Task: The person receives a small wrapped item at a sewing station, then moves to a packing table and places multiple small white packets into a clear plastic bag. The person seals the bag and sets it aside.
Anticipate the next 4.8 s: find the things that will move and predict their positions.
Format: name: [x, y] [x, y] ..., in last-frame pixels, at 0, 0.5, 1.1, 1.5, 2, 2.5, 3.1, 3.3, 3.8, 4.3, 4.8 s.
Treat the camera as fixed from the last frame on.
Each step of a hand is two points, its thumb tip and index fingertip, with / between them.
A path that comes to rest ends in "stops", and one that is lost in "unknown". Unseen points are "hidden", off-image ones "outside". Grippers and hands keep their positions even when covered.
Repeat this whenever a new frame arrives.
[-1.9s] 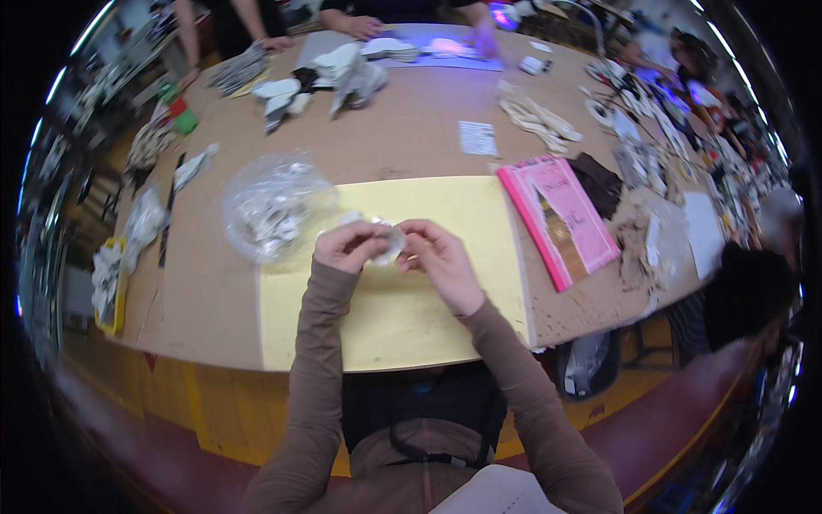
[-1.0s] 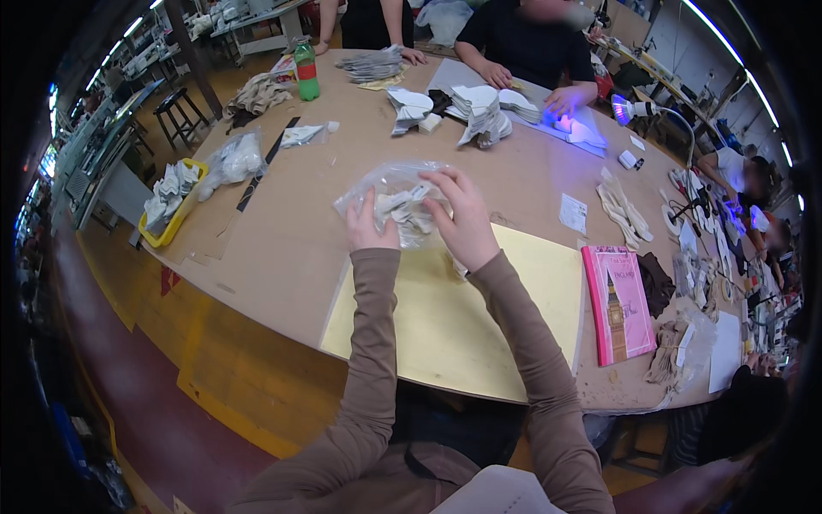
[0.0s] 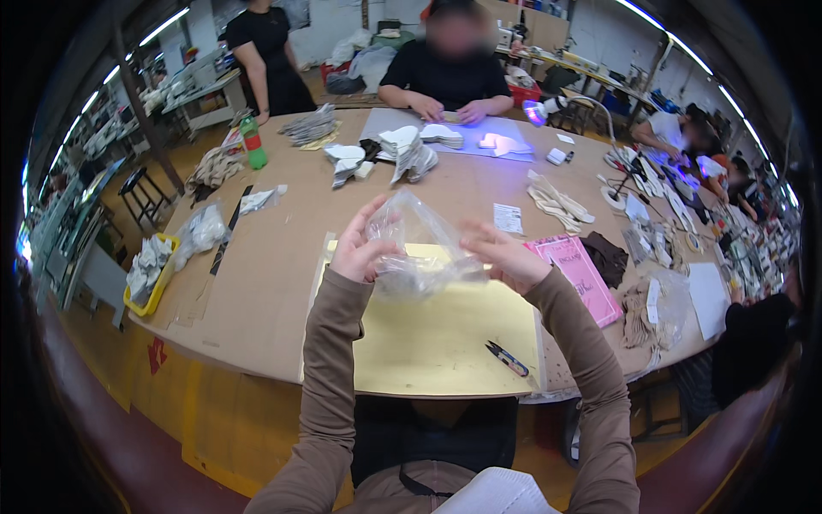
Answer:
clear plastic bag of white label bundles: [417, 253] [505, 224] [489, 233] [492, 253] [529, 299] [516, 248] [457, 316] [450, 307] [448, 339] [525, 337] [500, 332]
yellow rubber band: hidden [585, 351] [585, 351] [585, 351] [585, 351] [585, 351] [585, 351] [585, 351] [577, 346] [562, 336] [541, 342]
left hand: [388, 242]/[387, 200] [418, 174]/[435, 176] [421, 113]/[450, 116] [388, 174]/[421, 178] [387, 222]/[383, 210] [455, 195]/[423, 100] [441, 291]/[434, 250] [413, 299]/[416, 251] [437, 321]/[420, 312] [546, 350]/[536, 334] [522, 339]/[508, 325]
right hand: [465, 241]/[457, 236] [573, 183]/[570, 171] [533, 226]/[548, 177] [570, 241]/[576, 232] [607, 265]/[605, 262] [533, 268]/[540, 229] [487, 302]/[493, 275] [491, 309]/[502, 265] [591, 345]/[603, 331] [566, 340]/[569, 332] [567, 359]/[560, 372]

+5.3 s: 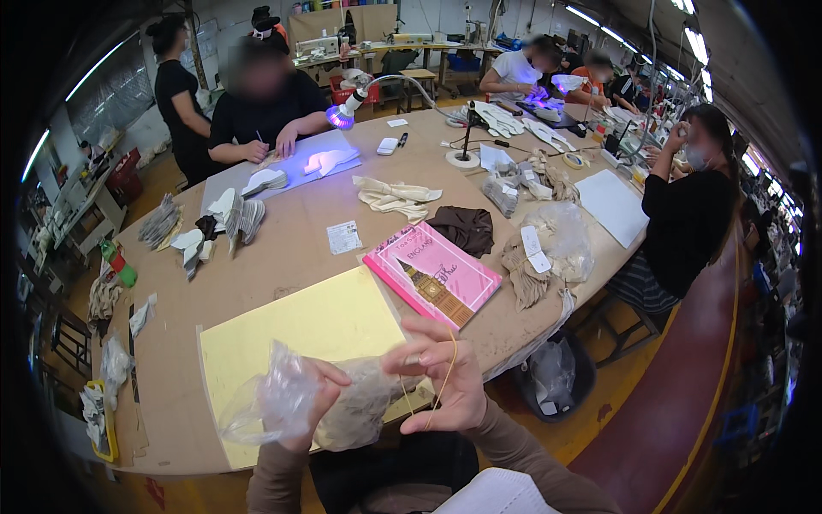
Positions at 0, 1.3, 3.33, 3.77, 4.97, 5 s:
clear plastic bag of white label bundles: [315, 401] [327, 398] hidden [327, 443] [336, 426] [334, 427]
yellow rubber band: [434, 379] [259, 401] hidden [370, 455] [354, 399] [354, 399]
left hand: [340, 390]/[333, 373] [191, 371]/[227, 392] [352, 490]/[349, 439] [342, 466]/[329, 434] [318, 394]/[312, 369] [310, 391]/[304, 367]
right hand: [407, 408]/[416, 357] [383, 408]/[364, 399] [347, 475]/[341, 462] [437, 469]/[440, 460] [363, 419]/[376, 411] [368, 422]/[381, 414]

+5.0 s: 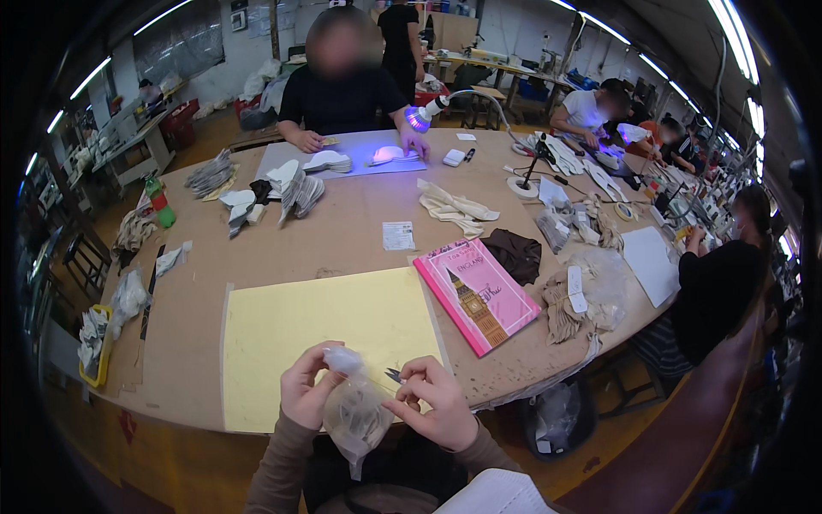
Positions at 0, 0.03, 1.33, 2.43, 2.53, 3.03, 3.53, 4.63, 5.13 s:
clear plastic bag of white label bundles: [353, 411] [351, 412] [365, 466] [379, 411] [384, 412] [384, 421] [364, 416] [363, 395] [542, 188]
left hand: [344, 376]/[344, 351] [337, 372]/[336, 346] [372, 433]/[372, 397] [354, 419]/[350, 400] [361, 423]/[353, 400] [399, 437]/[392, 370] [378, 410]/[365, 370] [364, 389]/[357, 372] [345, 376]/[348, 368]
right hand: [385, 411]/[400, 405] [388, 414]/[404, 409] [362, 452]/[377, 435] [358, 427]/[367, 413] [361, 426]/[378, 421] [432, 414]/[444, 406] [377, 434]/[412, 375] [376, 389]/[387, 369] [553, 183]/[593, 194]

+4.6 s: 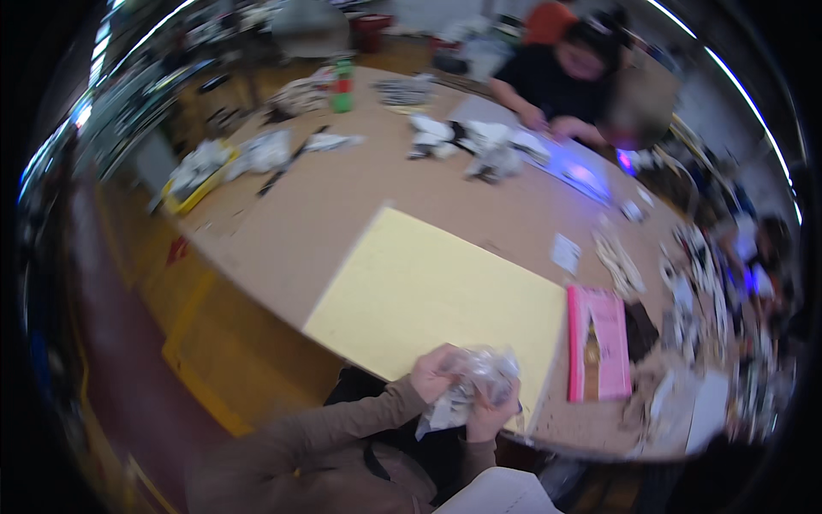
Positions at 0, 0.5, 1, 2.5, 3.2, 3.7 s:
clear plastic bag of white label bundles: [470, 383] [701, 297] [676, 269] hidden hidden hidden
left hand: [461, 374]/[465, 356] [451, 352]/[458, 346] [448, 354]/[454, 353] [280, 186]/[259, 178] [330, 171]/[336, 155] [327, 309]/[345, 293]
right hand: [475, 381]/[495, 369] [707, 297]/[722, 323] [571, 342]/[589, 329] [499, 402]/[510, 386] [409, 383]/[425, 350] [343, 346]/[358, 315]

